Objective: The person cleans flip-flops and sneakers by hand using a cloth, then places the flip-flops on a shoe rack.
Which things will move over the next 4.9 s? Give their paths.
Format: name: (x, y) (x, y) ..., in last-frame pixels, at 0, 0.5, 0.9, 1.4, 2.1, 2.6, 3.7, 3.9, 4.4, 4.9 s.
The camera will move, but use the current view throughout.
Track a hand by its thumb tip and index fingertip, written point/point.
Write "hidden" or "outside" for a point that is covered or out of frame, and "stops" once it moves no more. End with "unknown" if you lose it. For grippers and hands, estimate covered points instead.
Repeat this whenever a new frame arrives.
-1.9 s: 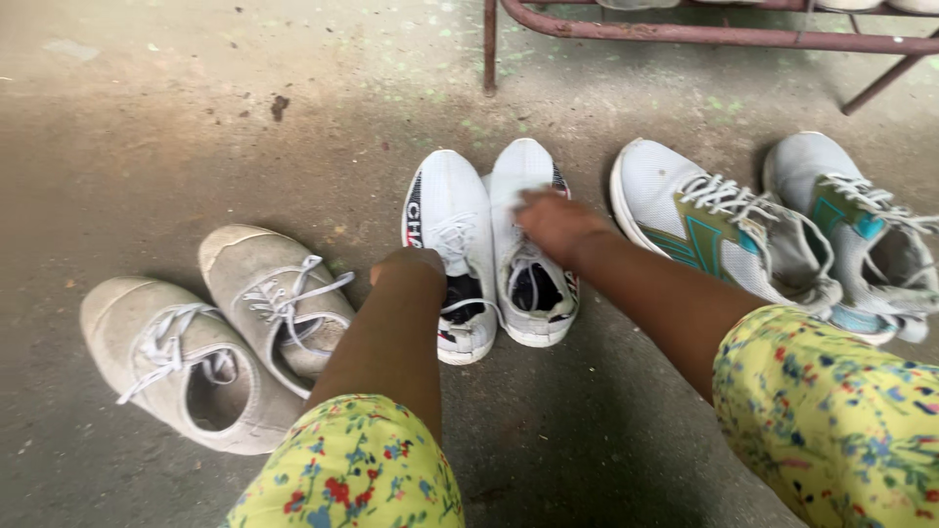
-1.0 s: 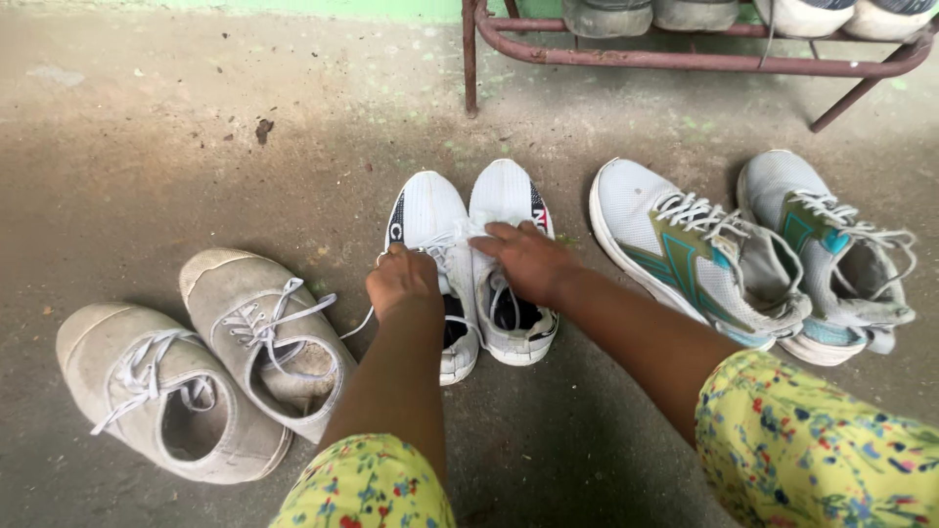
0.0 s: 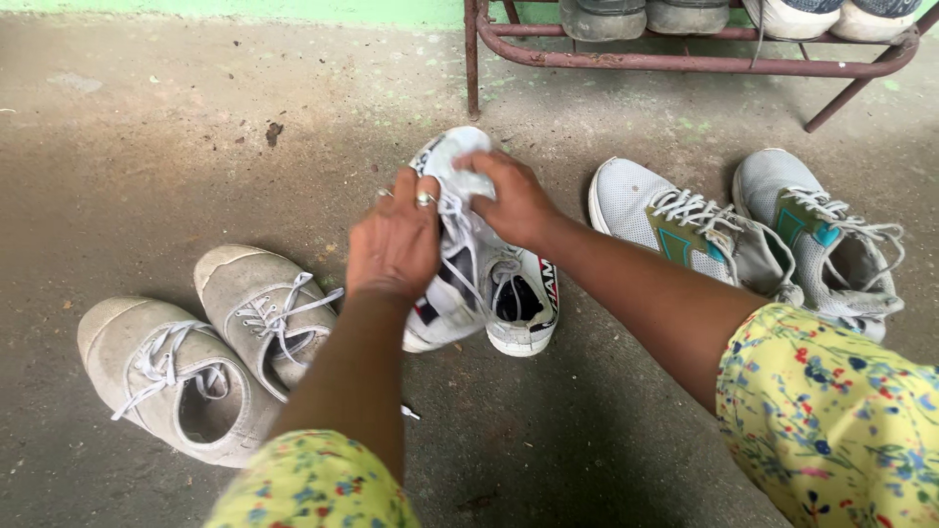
white Champion sneaker: (448, 242) (475, 263) (488, 272) (479, 249) (431, 272) (435, 250) (447, 238) (448, 229) (439, 220) (435, 217)
small pale cleaning cloth: (469, 179) (466, 131) (512, 153) (515, 147) (535, 199) (513, 197) (511, 136) (434, 185) (466, 145) (504, 126)
left hand: (434, 196)/(428, 195) (455, 193)/(463, 174) (472, 196)/(485, 181) (461, 165)/(465, 166) (382, 271)/(369, 237) (411, 233)/(425, 247) (422, 215)/(413, 220) (419, 212)/(410, 217) (406, 209)/(396, 212) (409, 206)/(399, 208)
right hand: (470, 202)/(456, 166) (496, 148)/(482, 130) (523, 169)/(517, 151) (534, 172)/(523, 151) (543, 211)/(545, 193) (518, 209)/(519, 195) (530, 151)/(524, 129) (457, 214)/(437, 194) (498, 156)/(493, 155) (528, 135)/(524, 136)

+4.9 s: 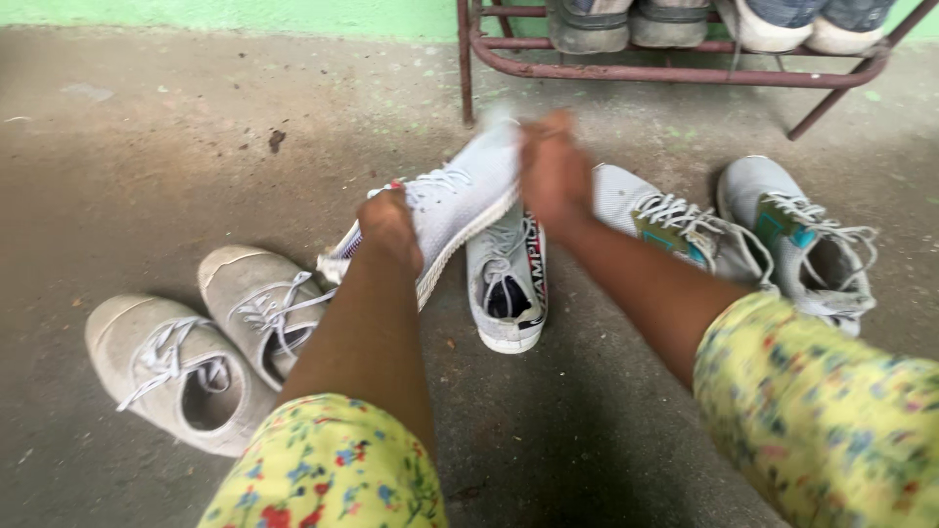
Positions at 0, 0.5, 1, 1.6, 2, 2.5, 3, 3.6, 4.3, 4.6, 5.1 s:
white Champion sneaker: (436, 213) (442, 219) (436, 220) (447, 196) (445, 208) (464, 183) (474, 182) (469, 210) (457, 206) stops
small pale cleaning cloth: (500, 122) (524, 105) (475, 141) (429, 193) (426, 175) (458, 138) (465, 138) (489, 167) (433, 163) (505, 135) (483, 135)
left hand: (410, 201)/(400, 204) (409, 202)/(401, 205) (402, 199)/(395, 202) (406, 193)/(399, 197) (423, 185)/(413, 190) (439, 153)/(428, 156) (440, 144)/(430, 148) (436, 180)/(429, 185) (418, 186)/(411, 192) (420, 190)/(414, 196) (424, 191)/(419, 197)
right hand: (523, 130)/(520, 131) (533, 128)/(526, 118) (503, 155)/(486, 130) (474, 221)/(442, 196) (472, 188)/(449, 167) (476, 155)/(474, 145) (485, 158)/(480, 138) (500, 179)/(491, 165) (484, 179)/(467, 143) (524, 167)/(522, 137) (512, 165)/(497, 131)

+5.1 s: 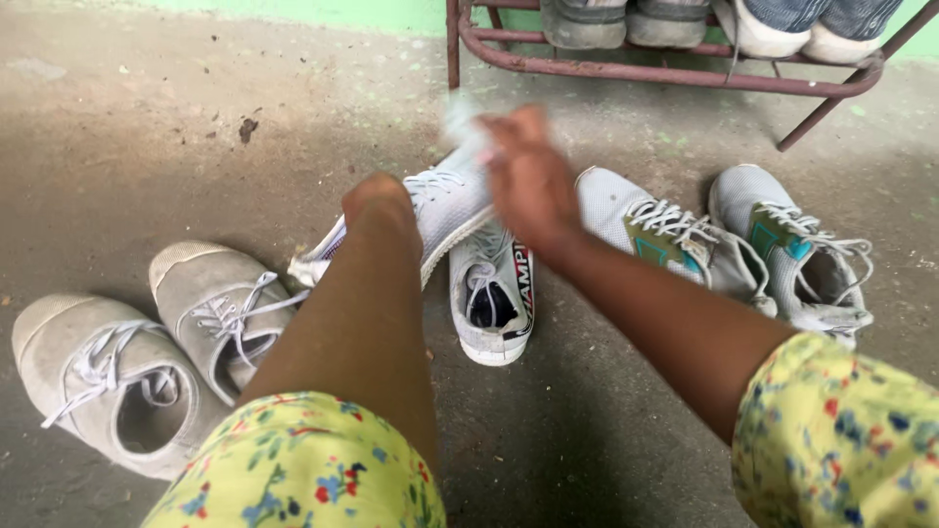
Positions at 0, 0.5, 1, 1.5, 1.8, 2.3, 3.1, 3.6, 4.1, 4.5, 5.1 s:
white Champion sneaker: (433, 213) (424, 229) (424, 212) (408, 241) (406, 236) (401, 227) (408, 228) (396, 267) (404, 270) (402, 269) (420, 263)
small pale cleaning cloth: (465, 123) (406, 166) (445, 159) (468, 150) (493, 168) (466, 205) (498, 210) (482, 264) (535, 228) (557, 257) (593, 303)
left hand: (396, 188)/(390, 195) (397, 193)/(391, 200) (399, 185)/(382, 199) (405, 176)/(403, 206) (442, 278)/(403, 262) (429, 263)/(435, 257) (412, 211)/(409, 215) (434, 359)/(405, 338) (418, 303)/(389, 284) (404, 290)/(371, 258) (404, 246)/(400, 258)
right hand: (495, 159)/(480, 120) (459, 193)/(443, 165) (463, 191)/(452, 158) (483, 179)/(475, 146) (498, 192)/(500, 165) (475, 230)/(469, 211) (503, 220)/(501, 198) (497, 301)/(490, 254) (561, 254)/(560, 233) (507, 254)/(525, 249) (456, 354)/(509, 312)

